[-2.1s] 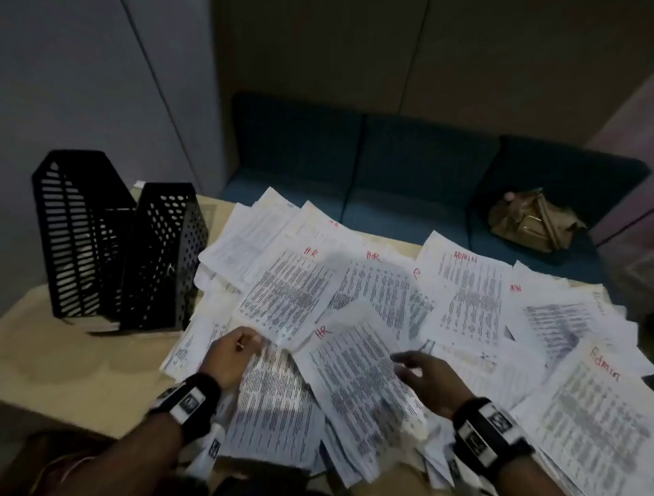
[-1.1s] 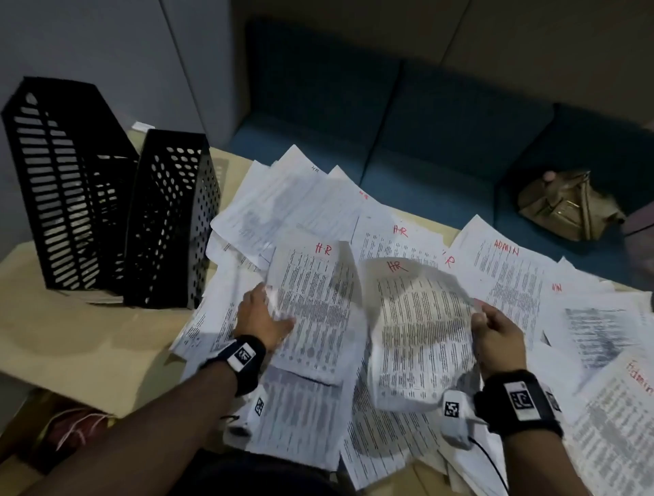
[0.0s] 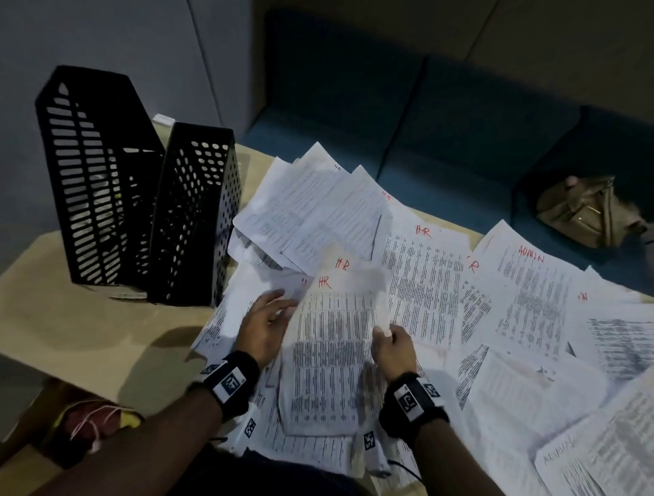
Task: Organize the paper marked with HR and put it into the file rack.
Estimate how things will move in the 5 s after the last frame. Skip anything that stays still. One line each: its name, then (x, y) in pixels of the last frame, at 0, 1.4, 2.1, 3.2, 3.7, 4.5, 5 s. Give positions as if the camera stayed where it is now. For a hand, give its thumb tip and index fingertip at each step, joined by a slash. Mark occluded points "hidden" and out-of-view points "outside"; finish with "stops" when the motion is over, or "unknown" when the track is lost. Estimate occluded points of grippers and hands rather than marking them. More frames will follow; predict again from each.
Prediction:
stack of HR papers: (327, 353) (336, 336) (314, 345) (278, 352) (285, 350) (290, 352) (315, 348)
printed sheet with small red HR: (329, 358) (347, 334) (314, 345) (278, 352) (285, 349) (290, 352) hidden
printed sheet marked HR in red: (342, 274) (332, 245) hidden hidden hidden hidden hidden
printed sheets marked HR in red: (421, 283) (421, 283) (421, 283) (457, 283) (450, 351) (457, 293) (328, 342)
left hand: (292, 310)/(299, 303) (288, 313)/(282, 332) (302, 307)/(292, 295) (260, 314)/(254, 314) (261, 319)/(254, 316) (262, 321)/(254, 309) (291, 300)/(289, 307)
right hand: (375, 324)/(380, 329) (399, 300)/(400, 299) (359, 300)/(353, 312) (509, 319)/(508, 318) (507, 380)/(494, 369) (529, 287)/(529, 290) (360, 336)/(353, 332)

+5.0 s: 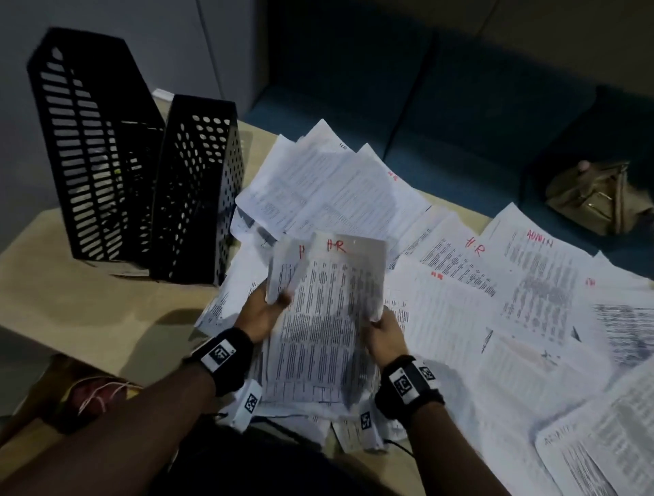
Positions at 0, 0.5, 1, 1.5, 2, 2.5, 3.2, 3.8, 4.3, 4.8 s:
stack of HR papers: (319, 327) (321, 354) (310, 362) (302, 363) (296, 363) (298, 362) (294, 348) (304, 344) (312, 340) (307, 343)
printed sheets marked HR in red: (332, 319) (323, 350) (309, 364) (298, 366) (288, 370) (297, 368) (291, 355) hidden hidden hidden
printed sheets marked H.R in red: (396, 312) (396, 312) (396, 312) (396, 312) (399, 328) (389, 339) (486, 252) (306, 336) (332, 319) (313, 338)
left hand: (295, 279)/(292, 287) (320, 328)/(311, 290) (305, 308)/(291, 268) (269, 316)/(267, 302) (260, 317)/(262, 301) (265, 310)/(259, 322) (255, 300)/(257, 302) (262, 288)/(271, 285) (268, 284)/(267, 283) (280, 285)/(281, 280)
right hand: (364, 317)/(357, 312) (371, 282)/(386, 268) (360, 285)/(361, 289) (353, 327)/(355, 325) (429, 312)/(435, 332) (393, 319)/(405, 322) (520, 246)/(526, 257) (339, 305)/(341, 305) (387, 289)/(386, 299) (361, 302)/(357, 303)

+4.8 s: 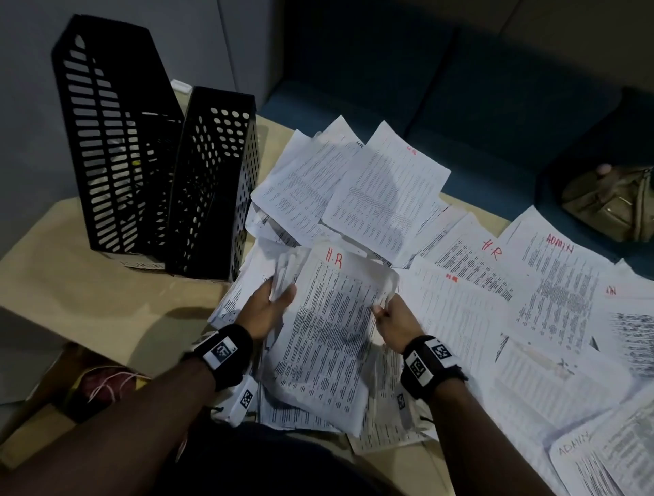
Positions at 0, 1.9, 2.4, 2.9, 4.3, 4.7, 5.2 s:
stack of HR papers: (321, 343) (316, 359) (309, 344) (312, 341) (319, 368) (317, 356) (312, 348)
printed sheets marked H.R in red: (327, 337) (319, 359) (309, 344) hidden hidden hidden hidden
printed sheet marked HR in red: hidden (328, 270) (450, 226) (314, 335) (319, 368) (317, 356) (312, 348)
printed sheets marked HR in black: hidden hidden hidden hidden (375, 272) (431, 339) (469, 265)
left hand: (295, 283)/(296, 278) (279, 311)/(279, 301) (279, 284)/(280, 294) (292, 278)/(285, 269) (296, 316)/(293, 283) (294, 304)/(296, 298) (279, 292)/(284, 294)
right hand: (376, 303)/(371, 304) (361, 302)/(354, 305) (500, 238)/(490, 240) (352, 310)/(369, 289) (406, 298)/(409, 302) (468, 336)/(495, 342) (531, 259)/(528, 261)

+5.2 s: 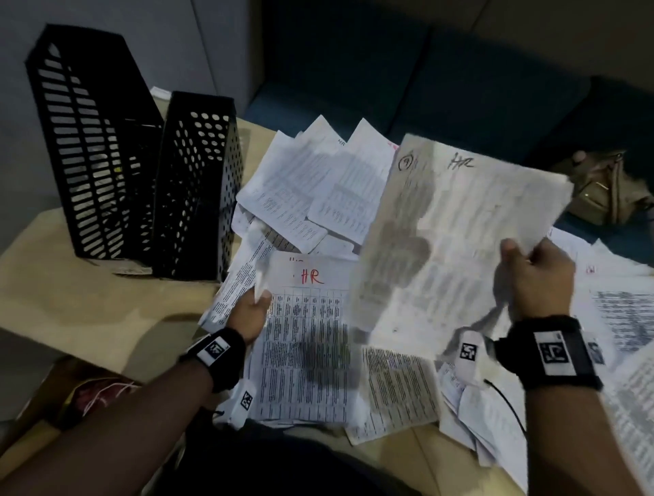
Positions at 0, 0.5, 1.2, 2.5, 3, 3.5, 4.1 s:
printed sheets marked HR in black: (450, 251) (307, 330) (305, 343) (304, 340) (290, 340) hidden hidden
printed sheets marked H.R. in blue: (396, 391) (396, 391) (378, 355) (490, 252) (385, 263) (310, 333) (309, 337)
left hand: (268, 289)/(273, 292) (282, 294)/(273, 281) (284, 276)/(289, 266) (274, 284)/(274, 285) (277, 280)/(281, 289) (283, 276)/(279, 245) (288, 284)/(284, 264)
right hand: (507, 240)/(505, 242) (346, 301)/(359, 296) (382, 261)/(389, 255) (511, 252)/(512, 257) (420, 256)/(425, 254) (345, 308)/(367, 300) (370, 239)/(372, 248)

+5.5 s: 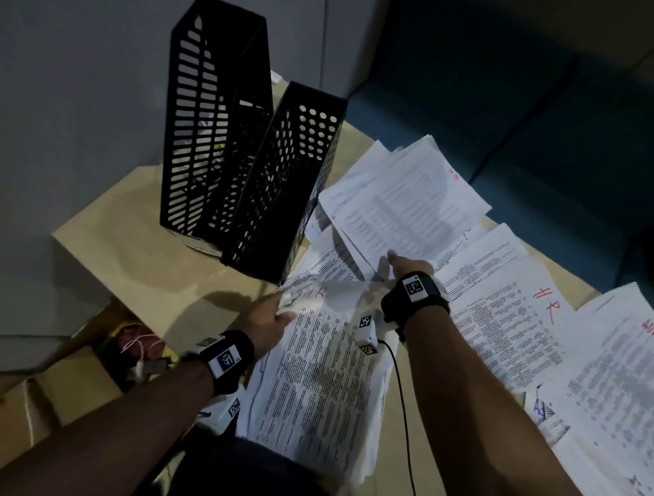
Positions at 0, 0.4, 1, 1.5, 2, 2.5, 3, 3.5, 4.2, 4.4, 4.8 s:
stack of HR papers: (317, 384) (313, 391) (312, 394) (336, 370) (347, 356) (348, 364) (342, 380) (346, 384) (338, 394) (336, 394) (349, 392)
printed sheets marked H.R. in blue: (317, 384) (313, 391) (312, 394) (336, 370) hidden hidden hidden hidden hidden hidden hidden
faintly printed sheets with tiny HR: (411, 208) (392, 204) (368, 200) (443, 245) (417, 397) (405, 423) (415, 453) (442, 444) (391, 413) (382, 421) outside
printed sheets with bold red H R: (322, 266) (322, 266) (322, 266) (322, 266) (322, 266) (322, 266) (322, 266) (322, 266) (322, 266) (347, 272) (506, 157)
left hand: (295, 310)/(299, 293) (292, 317)/(289, 310) (293, 315)/(294, 304) (322, 290)/(322, 290) (338, 283)/(327, 272) (336, 311)/(334, 280) (360, 312)/(361, 264) (353, 310)/(393, 277) (335, 319)/(344, 306) (339, 320)/(344, 301) (346, 324)/(340, 311)

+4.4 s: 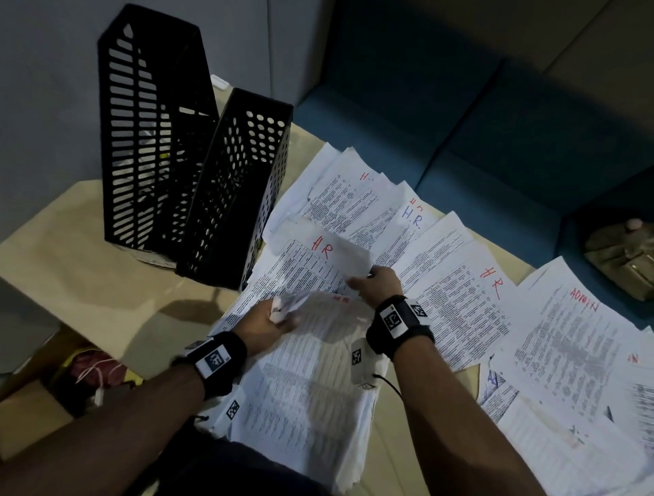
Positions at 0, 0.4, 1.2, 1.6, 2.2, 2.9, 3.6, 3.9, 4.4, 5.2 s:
stack of HR papers: (305, 391) (315, 387) (312, 381) (305, 389) (295, 367) (296, 368) (293, 368) (295, 367) (312, 358) (310, 373)
printed sheets with bold red H R: (305, 271) (414, 154) (320, 407) (311, 415) (310, 372) (308, 371) (301, 386) (301, 390) hidden hidden
printed sheets with large red HR: (465, 307) (465, 307) (465, 307) (465, 307) (447, 296) (435, 279) (464, 304) (512, 275) (333, 345) (319, 365)
left hand: (303, 318)/(306, 300) (307, 321)/(303, 310) (305, 327)/(299, 304) (300, 337)/(293, 308) (283, 319)/(280, 300) (280, 322)/(276, 303) (278, 320)/(275, 304) (281, 317)/(279, 300) (274, 286)/(270, 280) (286, 325)/(289, 295)
right hand: (348, 279)/(362, 276) (506, 152)/(506, 148) (374, 324)/(399, 305) (362, 303)/(371, 287) (450, 337)/(470, 331) (436, 309)/(468, 317) (492, 322)/(487, 330) (543, 285)/(538, 302) (364, 346)/(379, 347) (357, 304)/(368, 283)

